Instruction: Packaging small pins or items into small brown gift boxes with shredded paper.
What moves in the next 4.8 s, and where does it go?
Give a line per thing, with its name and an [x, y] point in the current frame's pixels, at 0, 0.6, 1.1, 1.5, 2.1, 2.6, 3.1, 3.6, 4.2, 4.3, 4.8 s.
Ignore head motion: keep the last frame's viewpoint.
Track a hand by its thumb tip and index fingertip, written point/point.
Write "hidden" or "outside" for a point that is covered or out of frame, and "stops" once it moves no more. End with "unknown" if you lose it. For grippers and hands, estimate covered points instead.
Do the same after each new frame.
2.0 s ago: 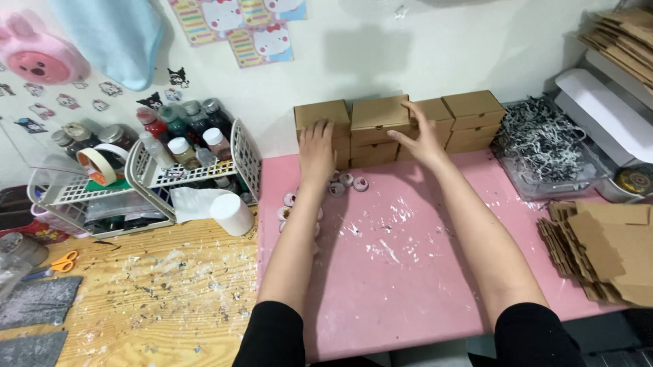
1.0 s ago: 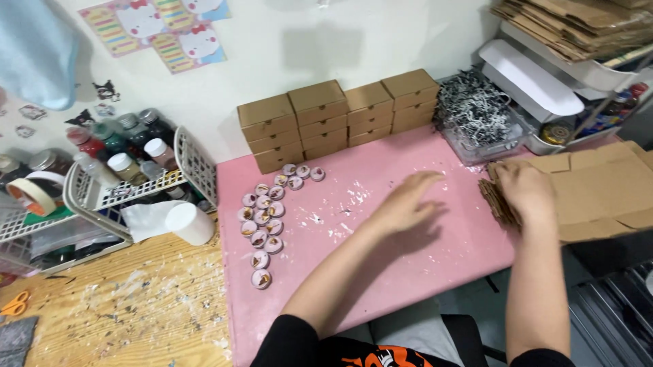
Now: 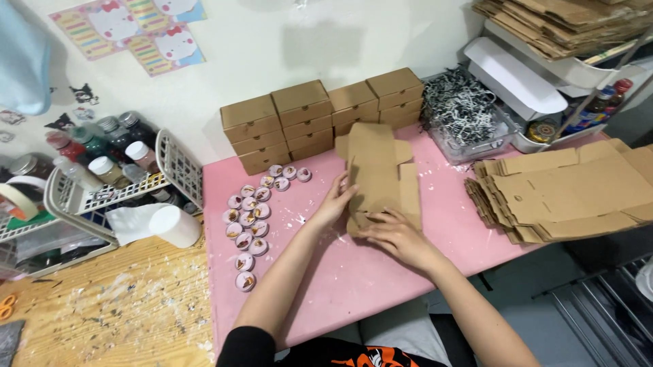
small brown cardboard box: [380, 181] [351, 200] [352, 197] [359, 203] [362, 203] [359, 199] [360, 200] [364, 202] [377, 188] stops
bunch of black and white shredded paper: hidden hidden hidden hidden hidden hidden hidden hidden [478, 118] [482, 106] [463, 112]
left hand: [357, 186]/[350, 171] [338, 244]/[327, 185] [342, 230]/[335, 190] [356, 233]/[346, 192] [359, 247]/[346, 195] [353, 226]/[350, 221] [351, 222]/[350, 222] [339, 221]/[348, 207] [360, 201]/[358, 183] [379, 186]/[375, 162] [449, 115]/[450, 95]
right hand: [372, 241]/[362, 235] [396, 240]/[380, 182] [394, 219]/[386, 180] [374, 227]/[371, 189] [392, 191]/[378, 186] [381, 228]/[382, 220] [379, 228]/[384, 224] [432, 153]/[438, 143] [477, 123]/[486, 113] [473, 124]/[491, 107] [454, 129]/[475, 102]

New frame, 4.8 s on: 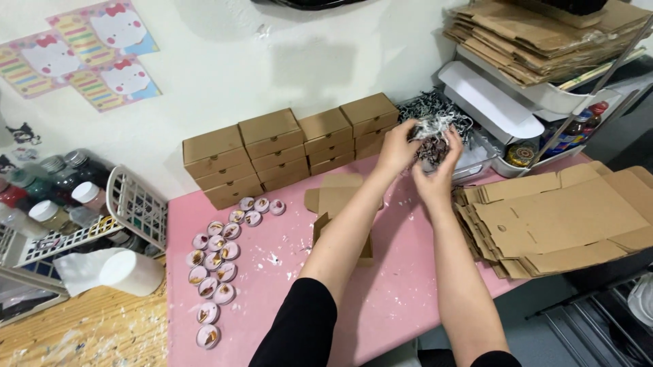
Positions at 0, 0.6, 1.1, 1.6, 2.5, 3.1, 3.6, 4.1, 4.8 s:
bunch of black and white shredded paper: [433, 139] [338, 147] [321, 199] [339, 216] [337, 219] [335, 237] [348, 229] [349, 228] [321, 240]
small clear plastic bag: hidden hidden hidden hidden hidden hidden hidden [437, 148] [381, 159]
left hand: [420, 140]/[420, 121] [338, 145]/[340, 135] [334, 188]/[339, 171] [342, 215]/[352, 197] [345, 209]/[349, 204] [337, 220]/[347, 217] [342, 237]/[346, 235] [339, 236]/[344, 235] [335, 211]/[324, 184]
right hand: [424, 157]/[442, 131] [472, 131]/[473, 124] [390, 195]/[388, 167] [397, 166]/[400, 151] [360, 214]/[354, 206] [358, 236]/[356, 229] [437, 151]/[436, 149] [435, 161]/[440, 143] [387, 157]/[386, 155]

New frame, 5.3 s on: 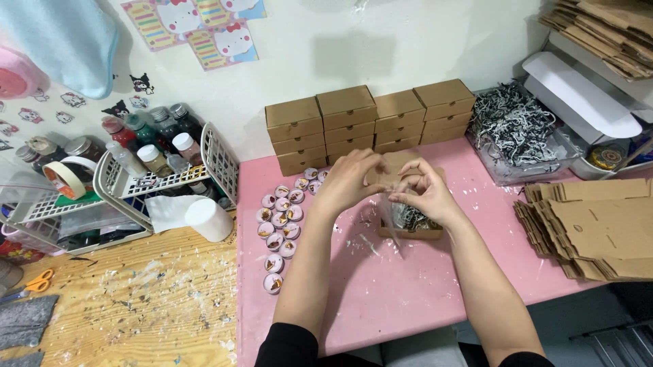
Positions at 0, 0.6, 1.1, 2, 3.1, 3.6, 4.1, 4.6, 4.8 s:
small clear plastic bag: [392, 215] [379, 215] [377, 215] [323, 149] [386, 235] [390, 230] [388, 216] [406, 166] [420, 164]
small round pink decorated item: hidden hidden hidden [364, 175] [407, 178] [401, 202] [389, 221] [418, 176] [433, 175]
left hand: [386, 189]/[383, 171] [385, 194]/[384, 185] [389, 190]/[388, 185] [316, 145]/[316, 148] [389, 217]/[392, 214] [393, 220]/[395, 217] [393, 202]/[394, 198] [380, 164]/[373, 157] [384, 172]/[371, 152]
right hand: [394, 196]/[399, 175] [397, 200]/[394, 190] [398, 201]/[394, 196] [352, 193]/[360, 170] [415, 193]/[411, 164] [412, 210]/[401, 191] [407, 205]/[399, 183] [425, 174]/[424, 163] [441, 172]/[442, 158]

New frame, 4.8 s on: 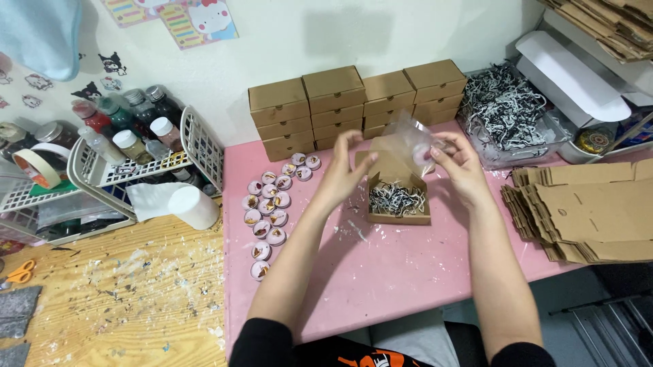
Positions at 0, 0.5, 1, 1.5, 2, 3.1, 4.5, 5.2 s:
small clear plastic bag: [410, 144] [395, 191] [395, 197] [392, 198] [392, 198] [392, 198] hidden hidden
small round pink decorated item: [423, 155] [413, 188] [401, 200] [397, 201] [397, 201] [397, 201] hidden hidden
left hand: [374, 153]/[361, 133] [390, 226]/[358, 174] [392, 224]/[371, 180] [392, 226]/[365, 177] [394, 231]/[366, 181] [383, 211]/[353, 176] [368, 193]/[366, 182] [384, 211]/[375, 182]
right hand: [432, 153]/[433, 138] [415, 185]/[411, 176] [415, 195]/[414, 190] [417, 192]/[420, 194] [425, 181]/[421, 180] [431, 180]/[412, 167] [407, 194]/[400, 183] [407, 195]/[407, 172]

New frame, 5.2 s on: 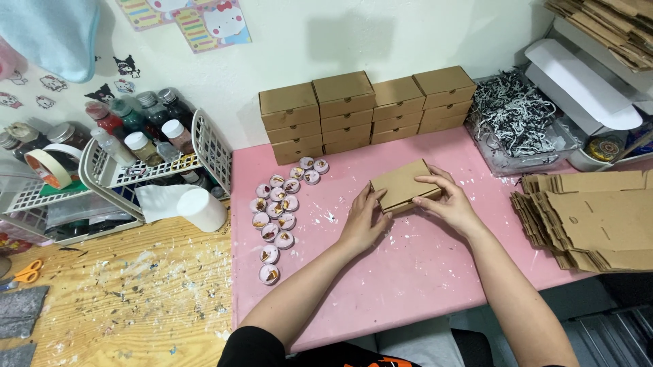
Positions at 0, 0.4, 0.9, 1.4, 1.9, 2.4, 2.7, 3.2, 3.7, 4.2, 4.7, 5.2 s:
small brown cardboard box: [405, 187] [428, 111] [390, 86] [399, 88] stops
small brown cardboard box: [605, 219] [605, 219] [605, 219] [605, 219] outside [406, 182] [391, 206] [385, 214] [392, 216] [392, 209] stops
left hand: [392, 217]/[383, 189] [357, 163]/[347, 130] [323, 136]/[312, 104] [414, 193]/[414, 171] [540, 254]/[541, 222] [374, 180]/[393, 183] [350, 209]/[337, 181] [373, 235]/[358, 189] [377, 255]/[363, 192] [377, 260]/[373, 200] [378, 236]/[373, 209] [377, 234]/[372, 226]
right hand: [415, 201]/[415, 179] [427, 134]/[444, 108] [394, 103]/[401, 80] [465, 167]/[472, 150] [578, 204]/[576, 210] [421, 232]/[415, 224] [415, 223]/[409, 218] [420, 244]/[413, 192] [396, 239]/[400, 196] [400, 232]/[401, 194] [409, 217]/[407, 191] [403, 239]/[410, 234]

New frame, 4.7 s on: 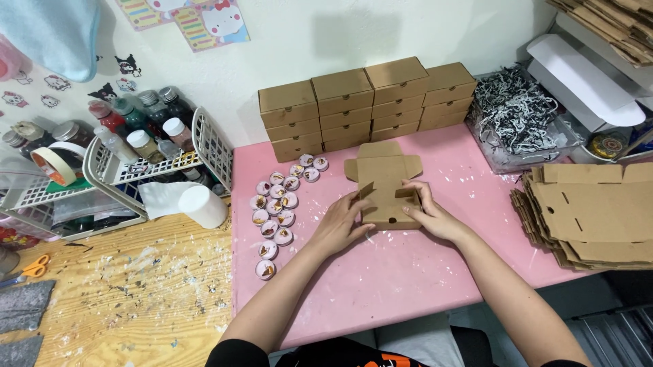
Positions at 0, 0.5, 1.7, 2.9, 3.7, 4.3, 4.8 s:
small brown cardboard box: [388, 196] [388, 196] [399, 192] [409, 194] stops
bunch of black and white shredded paper: hidden hidden [487, 122] [518, 118] [447, 114] [405, 135] [412, 143]
left hand: [374, 227]/[369, 201] [373, 226]/[369, 219] [374, 224]/[375, 210] [503, 139]/[510, 102] [446, 108]/[444, 108] [412, 130]/[415, 126] [412, 141]/[414, 135]
right hand: [405, 209]/[404, 183] [400, 232]/[406, 226] [481, 125]/[488, 112] [528, 115]/[519, 119] [530, 119]/[532, 110] [429, 156]/[442, 104] [437, 137]/[423, 133]

